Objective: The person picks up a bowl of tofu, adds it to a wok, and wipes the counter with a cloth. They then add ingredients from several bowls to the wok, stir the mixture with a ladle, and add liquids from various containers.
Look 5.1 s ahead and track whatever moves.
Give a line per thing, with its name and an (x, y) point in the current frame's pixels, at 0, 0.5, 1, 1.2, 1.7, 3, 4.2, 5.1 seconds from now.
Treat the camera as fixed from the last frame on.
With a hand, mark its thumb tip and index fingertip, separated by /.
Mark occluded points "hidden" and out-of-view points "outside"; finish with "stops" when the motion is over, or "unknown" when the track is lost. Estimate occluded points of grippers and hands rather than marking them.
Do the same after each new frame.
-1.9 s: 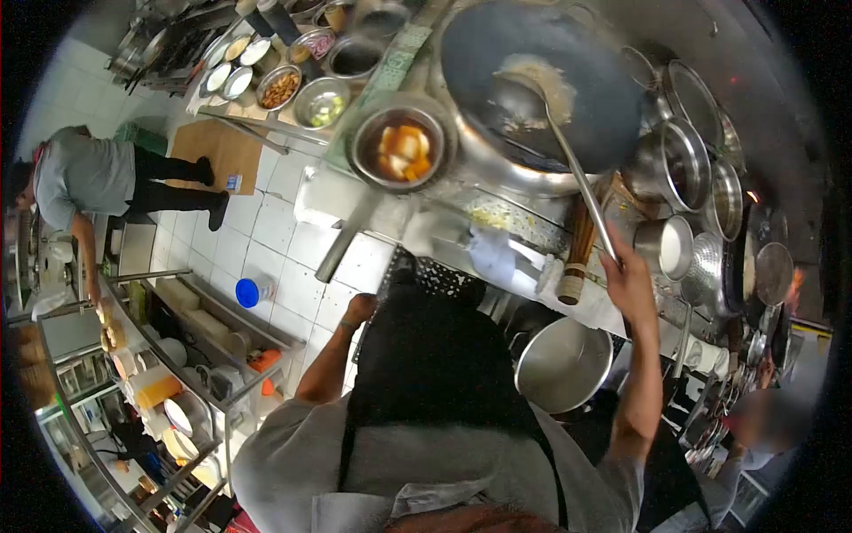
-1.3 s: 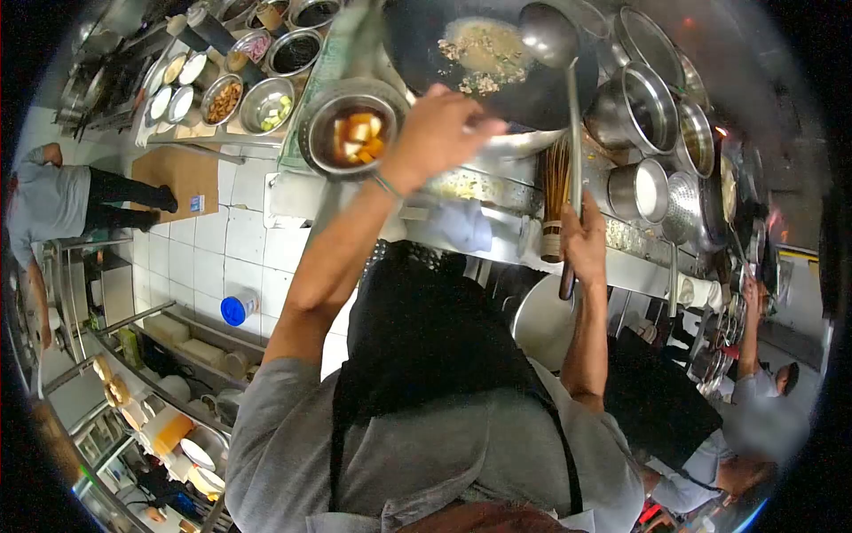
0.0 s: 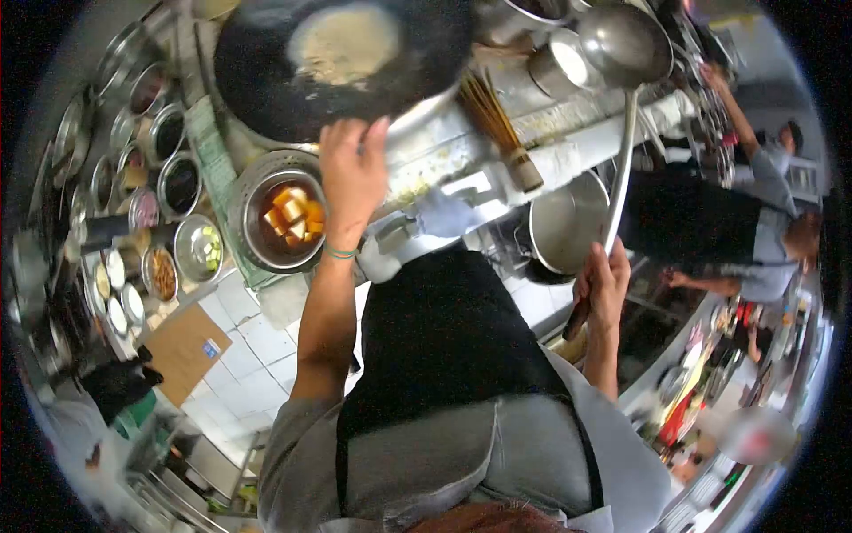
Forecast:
long steel ladle: (627, 140) (570, 255) (573, 257) (600, 273) (612, 177) (457, 137) (190, 241) (419, 41)
black wok: (343, 51) (359, 45) (331, 31) stops
left hand: (385, 127)/(370, 140) (381, 136)/(372, 130) (309, 288)/(301, 266) (304, 321)/(294, 303) (272, 313)/(269, 295) (306, 425)/(301, 416) (295, 368)/(297, 363) (348, 370)/(345, 366)
right hand: (594, 243)/(592, 232) (560, 273)/(560, 274) (569, 269)/(567, 277) (598, 295)/(595, 298) (655, 275)/(634, 253) (485, 216)/(480, 211) (224, 266)/(230, 271) (481, 130)/(481, 98)

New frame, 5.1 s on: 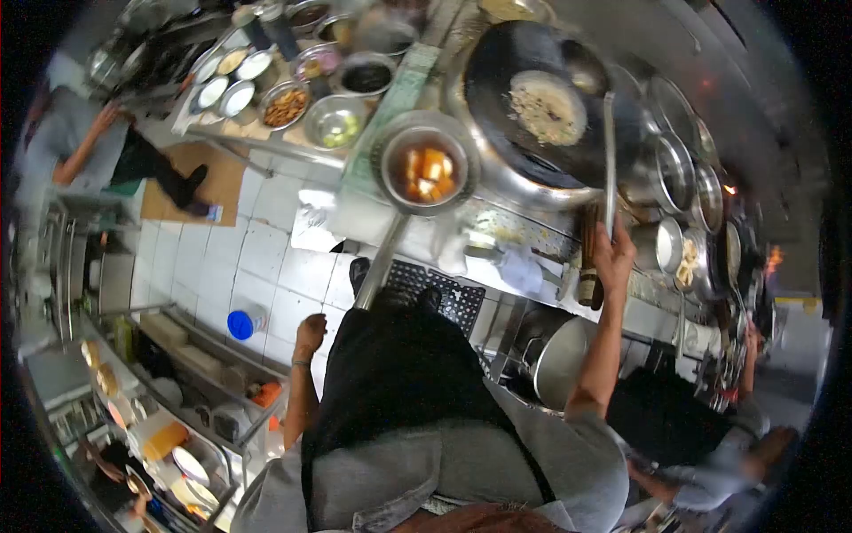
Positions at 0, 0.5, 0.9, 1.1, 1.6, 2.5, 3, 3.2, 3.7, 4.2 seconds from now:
long steel ladle: (610, 147) (566, 147) (194, 200) (175, 212) (145, 198) (136, 161) (154, 143) (149, 150) (151, 141) (162, 131)
small metal spoon: hidden hidden hidden hidden hidden (208, 80) (206, 53) (218, 54) stops
left hand: (323, 323)/(323, 319) (245, 255)/(261, 253) (213, 202)/(217, 201) (180, 211)/(187, 209) (139, 222)/(151, 212) (128, 186)/(140, 176) (148, 158)/(162, 149) (143, 167)/(156, 159) (145, 156)/(158, 148) (155, 146)/(169, 137)
right hand: (601, 225)/(613, 208) (563, 237)/(559, 234) (223, 207)/(227, 217) (226, 117)/(229, 121) (211, 69)/(216, 69) (229, 65)/(231, 70) (221, 46)/(225, 48) (227, 51)/(231, 53) (246, 36)/(246, 41) (235, 45)/(240, 46)

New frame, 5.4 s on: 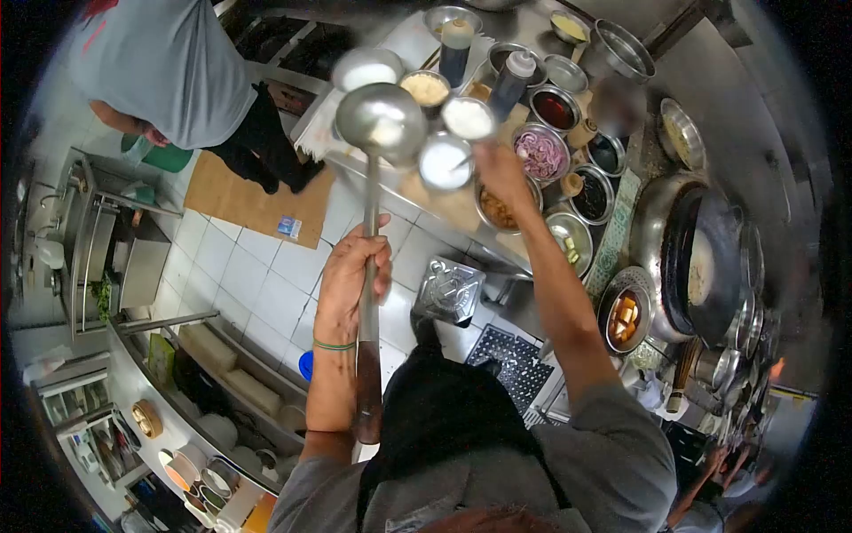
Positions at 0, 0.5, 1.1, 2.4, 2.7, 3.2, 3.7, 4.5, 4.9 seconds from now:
long steel ladle: (371, 213) (680, 313) (726, 356) (728, 341) (719, 357) (740, 338) (714, 335) (661, 232) (663, 226)
dark sauce squeeze bottle with yellow cap: (564, 188) (564, 188) (564, 188) (564, 188) (564, 188) (564, 188) (564, 188) (574, 228) (512, 306)
left hand: (381, 239)/(392, 220) (674, 325)/(673, 303) (703, 369)/(713, 357) (712, 362)/(700, 356) (712, 365)/(701, 358) (710, 356)/(698, 350) (702, 321)/(704, 314) (597, 233)/(585, 211) (531, 304)/(516, 296)
right hand: (477, 150)/(485, 151) (663, 397)/(649, 373) (703, 389)/(706, 378) (713, 385)/(722, 369) (713, 385)/(708, 380) (715, 386)/(724, 372) (687, 386)/(692, 374) (658, 266)/(653, 256) (661, 259)/(656, 258)

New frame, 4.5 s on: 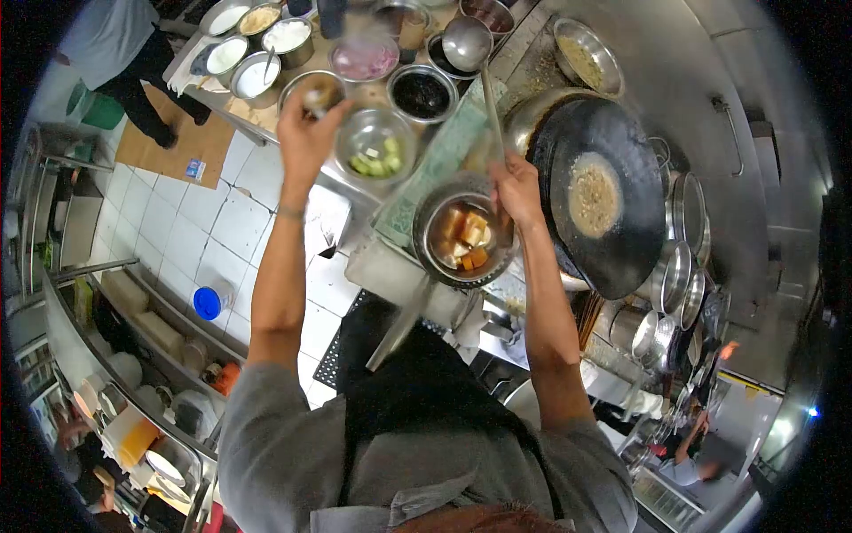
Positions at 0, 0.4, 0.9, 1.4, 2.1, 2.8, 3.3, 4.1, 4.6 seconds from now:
long steel ladle: (494, 120) (491, 108) (609, 161) (629, 288) (632, 324) (621, 268) (629, 259) (621, 294) (619, 312)
dark sauce squeeze bottle with yellow cap: (317, 101) (241, 187) (276, 240) (567, 248) (617, 182) (479, 88) hidden hidden hidden
sauce bottle with brownish cap: (411, 37) (411, 37) (411, 37) (411, 37) (411, 37) (411, 37) (411, 37) (423, 12) (619, 170)
left hand: (346, 103)/(326, 80) (255, 183)/(240, 174) (291, 238)/(271, 221) (563, 262)/(566, 226) (618, 190)/(622, 185) (488, 105)/(479, 72) (387, 78)/(367, 63) (442, 20)/(424, 7) (604, 167)/(625, 157)
right hand: (492, 163)/(488, 153) (492, 152)/(486, 152) (604, 220)/(597, 219) (612, 327)/(615, 308) (609, 368)/(609, 352) (601, 329)/(611, 310) (607, 313)/(618, 295) (584, 358)/(600, 341) (593, 364)/(600, 343)

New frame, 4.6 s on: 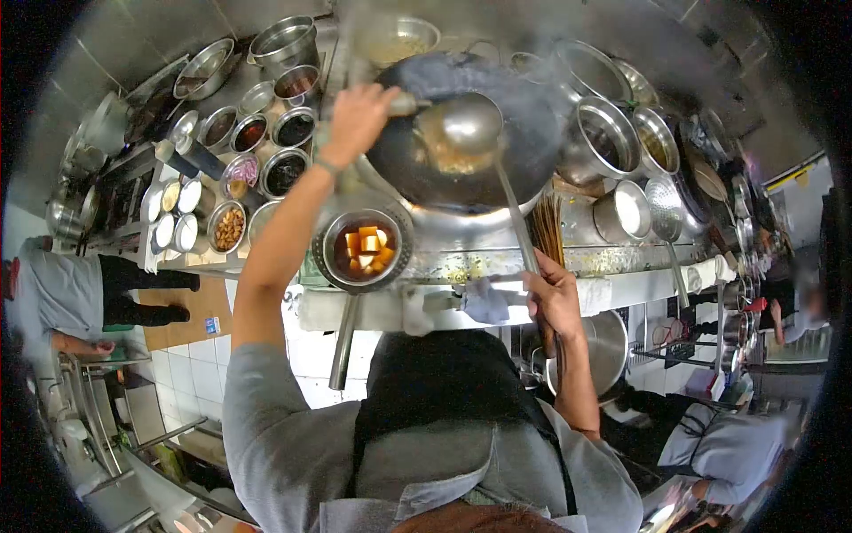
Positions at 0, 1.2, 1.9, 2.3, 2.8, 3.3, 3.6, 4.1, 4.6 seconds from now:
long steel ladle: (513, 207) (498, 165) (494, 153) (510, 178) (531, 169) (501, 175) (506, 234) (556, 231) (505, 191)
sauce bottle with brownish cap: (386, 105) (237, 130) (251, 139) (258, 143) stops
left hand: (385, 114)/(391, 91) (252, 133)/(229, 129) (247, 131)/(230, 117) (269, 293)/(269, 284) (302, 349)/(303, 342) (449, 279)/(452, 265) (458, 215)/(455, 203) (472, 217)/(457, 219) (478, 216)/(462, 217)
right hand: (525, 274)/(526, 249) (511, 238)/(518, 215) (502, 213)/(510, 195) (527, 253)/(533, 229) (536, 231)/(543, 208) (512, 207)/(516, 182) (549, 293)/(547, 258) (612, 319)/(608, 286) (521, 251)/(525, 229)

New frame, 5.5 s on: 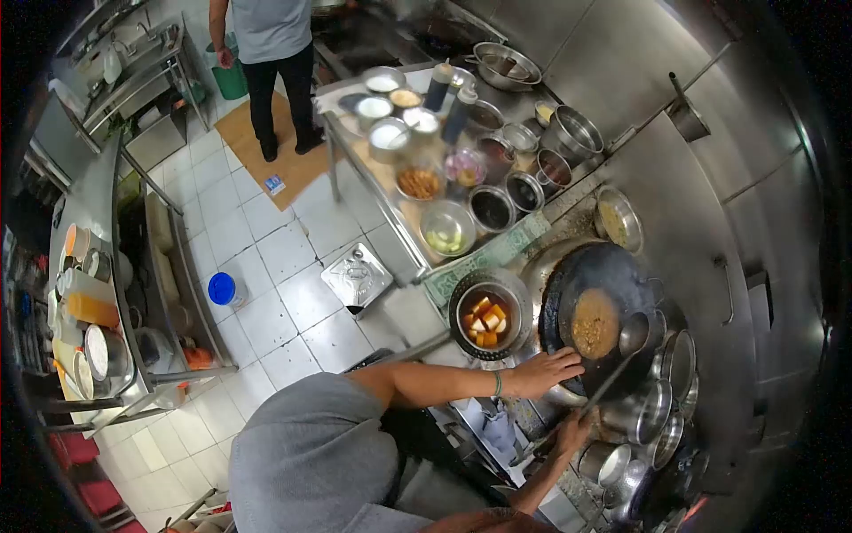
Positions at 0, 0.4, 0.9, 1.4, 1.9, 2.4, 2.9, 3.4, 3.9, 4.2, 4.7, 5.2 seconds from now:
long steel ladle: (610, 380) (608, 369) (608, 381) (616, 389) (609, 361) (602, 384) (603, 384) (602, 368) (613, 393) stops
left hand: (552, 380)/(581, 368) (551, 379)/(581, 365) (590, 383)/(586, 378) (579, 386)/(574, 378) (586, 385)/(577, 377) (581, 390)/(572, 384) (557, 392)/(573, 389) (426, 288)/(430, 312) (422, 279)/(423, 305) (477, 397)/(461, 411) (476, 436)/(465, 435) (483, 428)/(476, 426)
right hand: (577, 411)/(575, 411) (592, 399)/(591, 400) (578, 406)/(584, 401) (587, 409)/(597, 401) (588, 400)/(598, 391) (579, 426)/(583, 414) (561, 435)/(584, 424) (579, 426)/(593, 412) (580, 472)/(601, 452) (570, 453)/(588, 439) (564, 451)/(579, 440) (559, 454)/(575, 445)

